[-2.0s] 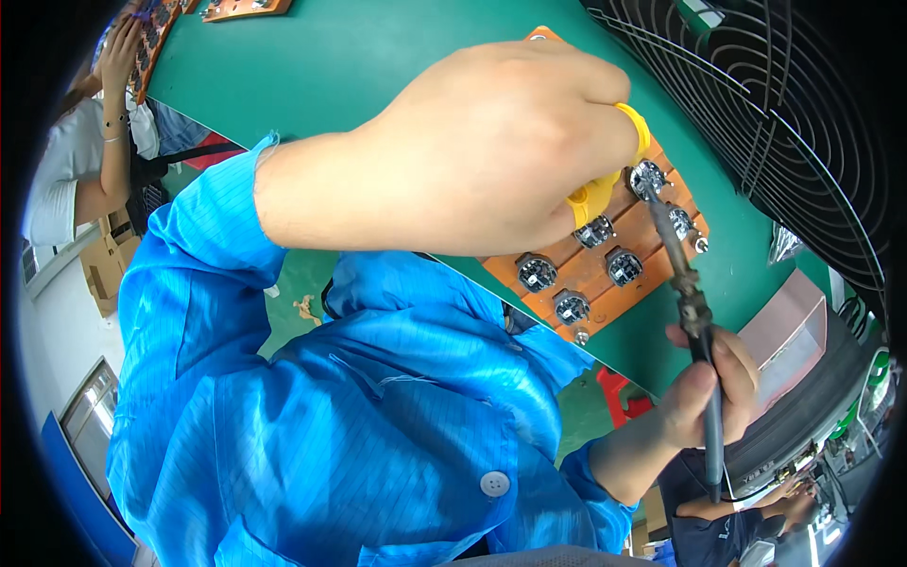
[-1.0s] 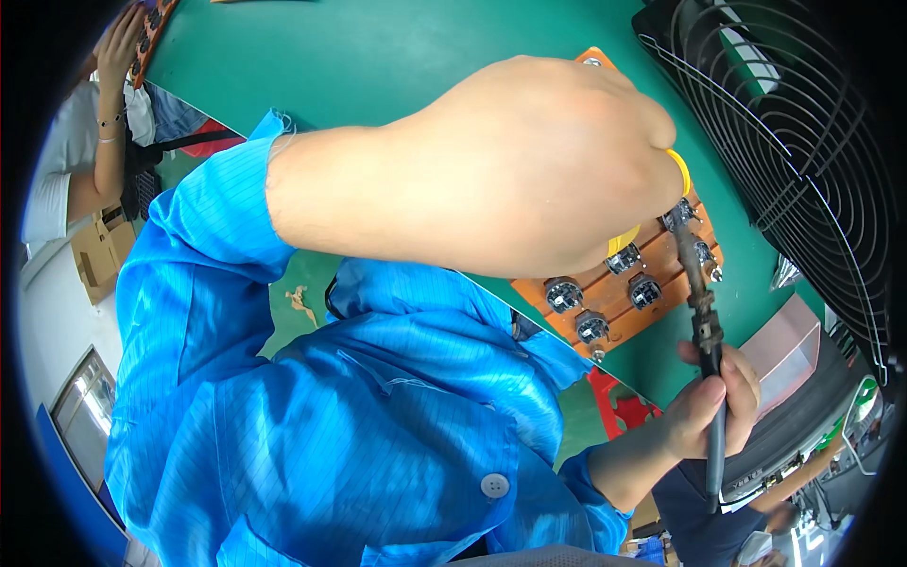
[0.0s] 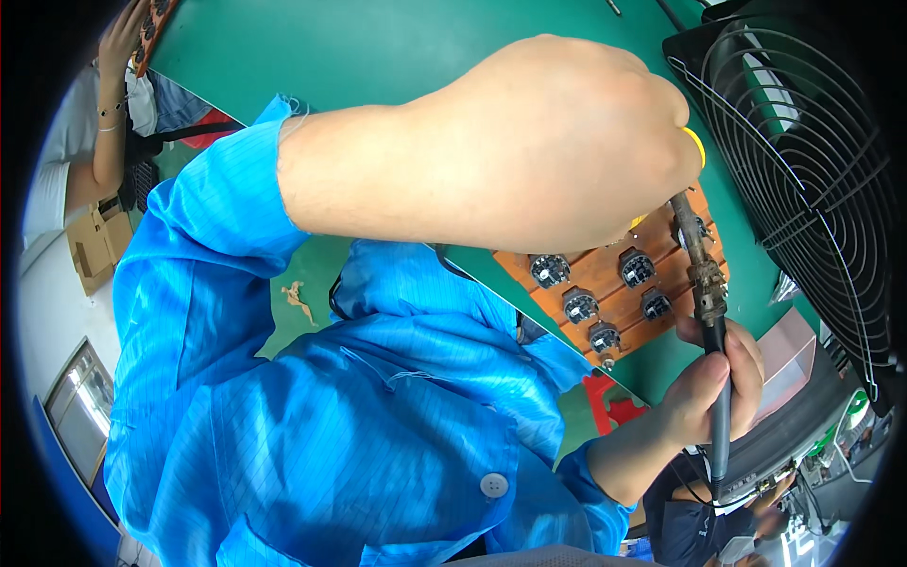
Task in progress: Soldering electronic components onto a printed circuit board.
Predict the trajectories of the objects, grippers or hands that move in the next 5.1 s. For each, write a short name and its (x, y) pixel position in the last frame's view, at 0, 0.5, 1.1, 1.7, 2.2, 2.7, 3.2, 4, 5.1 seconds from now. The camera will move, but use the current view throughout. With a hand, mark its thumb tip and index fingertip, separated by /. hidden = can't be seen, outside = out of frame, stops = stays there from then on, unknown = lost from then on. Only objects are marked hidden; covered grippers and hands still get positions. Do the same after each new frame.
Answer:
soldering iron: (711, 315) (718, 325) (704, 285) (705, 286) (720, 318) (709, 340) (722, 383) (699, 444) (721, 353)
orange fixture tray of circuit boards: (607, 249) (607, 249) (607, 249) (607, 249) (607, 249) (607, 249) (607, 249) (583, 186) outside
solder wire in black feed tube: hidden hidden hidden hidden hidden hidden (637, 141) (452, 164) (222, 79)
left hand: (618, 187)/(634, 168) (587, 148)/(610, 129) (584, 133)/(616, 107) (572, 127)/(586, 110) (574, 119)/(599, 103) (635, 200)/(663, 195) (649, 169)/(681, 153) (477, 237)/(520, 164) (314, 14)/(240, 5)
right hand: (712, 362)/(733, 336) (717, 380)/(741, 339) (714, 327)/(731, 294) (717, 313)/(731, 286) (723, 372)/(743, 341) (721, 392)/(732, 360) (717, 442)/(733, 407) (687, 460)/(706, 444) (720, 382)/(730, 354)

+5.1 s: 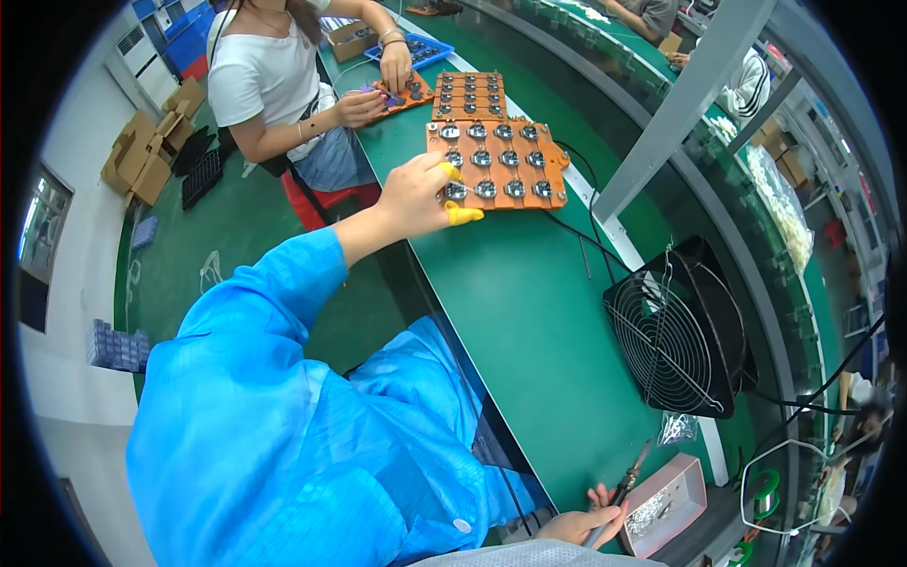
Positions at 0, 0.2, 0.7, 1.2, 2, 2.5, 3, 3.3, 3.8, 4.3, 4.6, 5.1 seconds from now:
soldering iron: (619, 493) (618, 493) (617, 487) (628, 472) (632, 523) (692, 502) (681, 499) stops
orange fixture tray of circuit boards: (496, 164) (507, 145) (507, 136) stops
solder wire in black feed tube: (418, 206) (431, 195) (456, 187) (560, 230) (556, 217) stops
left hand: (474, 217)/(455, 182) (492, 190)/(468, 162) (520, 172)/(502, 157) (600, 199)/(591, 225) (590, 206)/(587, 220) (586, 206)/(583, 222) (584, 209)/(583, 223) (587, 209)/(584, 223) (587, 201)/(584, 225) (578, 199)/(580, 218) stops
right hand: (619, 511)/(627, 499) (617, 510)/(625, 498) (614, 507)/(625, 497) (619, 502)/(620, 498) (626, 542)/(639, 530) (692, 519)/(690, 494) (676, 442)/(671, 429) (716, 432)/(713, 424) (691, 432)/(679, 424) outside outside outside/(531, 553)

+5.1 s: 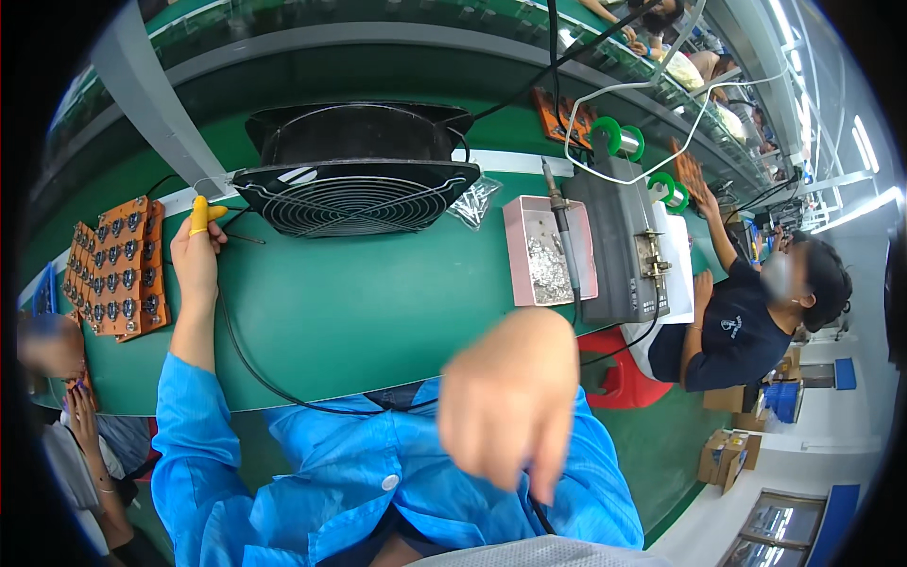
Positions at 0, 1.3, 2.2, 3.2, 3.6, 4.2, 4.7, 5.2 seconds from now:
solder wire in black feed tube: (210, 241) (210, 216) (212, 238) (242, 235) (243, 253) (232, 309) (241, 319) (234, 315)
left hand: (200, 214)/(218, 212) (205, 178)/(221, 184) (205, 202)/(214, 200) (251, 209)/(245, 214) (251, 230)/(242, 236) (227, 260)/(224, 273) (193, 163)/(144, 166) (179, 107)/(155, 84)
right hand: (525, 500)/(508, 475) (301, 337)/(313, 329) (270, 419)/(277, 407) (261, 325)/(258, 314) (275, 350)/(246, 321) (249, 346)/(233, 323) stops

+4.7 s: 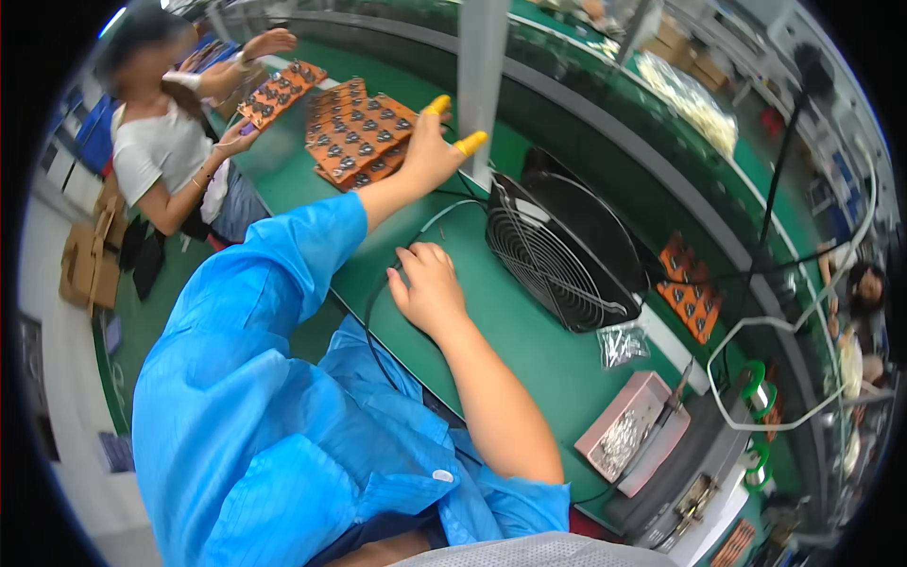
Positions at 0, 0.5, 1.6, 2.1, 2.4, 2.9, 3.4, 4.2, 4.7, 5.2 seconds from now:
solder wire in black feed tube: (407, 255) (405, 248) (419, 262) (417, 261) (426, 260) (436, 255) (437, 258) (437, 259) (426, 261) (427, 260)
left hand: (475, 136)/(443, 101) (499, 93)/(495, 61) (469, 154)/(470, 151) (470, 156)/(471, 150) (473, 157)/(473, 153) (472, 157)/(470, 152) stops
right hand: (393, 274)/(400, 252) (394, 275)/(398, 256) (416, 271)/(416, 259) (416, 267)/(416, 256) (421, 266)/(426, 254) (435, 263)/(438, 242) (431, 267)/(443, 234) (430, 270)/(438, 236) (422, 267)/(426, 247) (420, 268)/(426, 247)

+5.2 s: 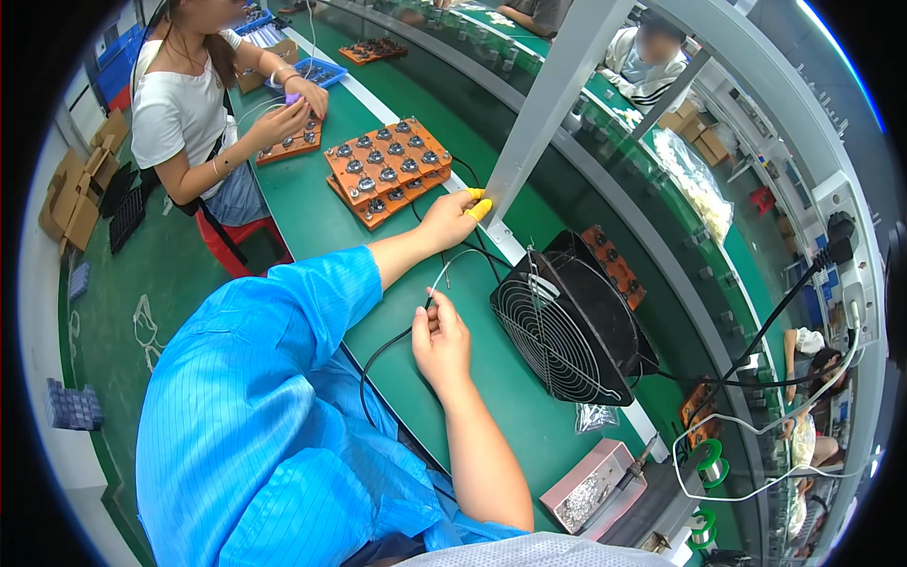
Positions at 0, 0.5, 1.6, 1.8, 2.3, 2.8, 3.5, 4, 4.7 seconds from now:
solder wire in black feed tube: (427, 305) (429, 304) (422, 302) (419, 298) (416, 299) (422, 308) (432, 312) (443, 315) (450, 319)
left hand: (487, 206)/(485, 196) (488, 207)/(486, 197) (487, 206)/(484, 197) (479, 202)/(474, 190) (477, 201)/(474, 190) (480, 210)/(482, 195) (487, 216)/(488, 202) (486, 215)/(490, 200) (463, 267)/(471, 262)
right hand: (419, 311)/(428, 291) (425, 313)/(433, 284) (417, 313)/(424, 292) (415, 308)/(422, 288) (413, 311)/(417, 287) (416, 315)/(422, 292) (429, 320)/(432, 294) (439, 320)/(446, 300) (440, 321)/(448, 310)

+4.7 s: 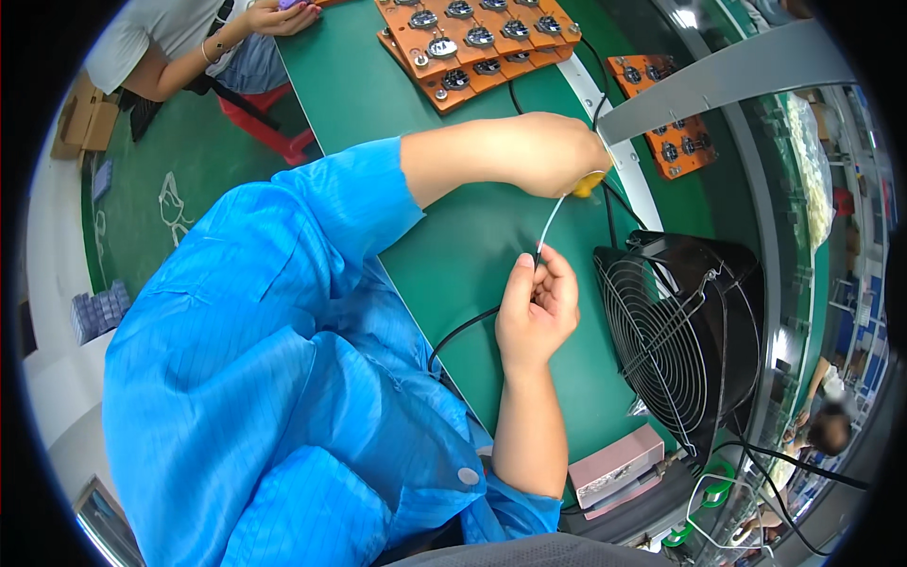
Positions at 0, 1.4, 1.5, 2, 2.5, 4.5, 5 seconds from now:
left hand: (565, 184)/(576, 179) (626, 105)/(620, 82) (624, 110)/(621, 90) (615, 144)/(624, 138) (582, 169)/(610, 177) (590, 158)/(599, 148) (585, 141)/(590, 125)

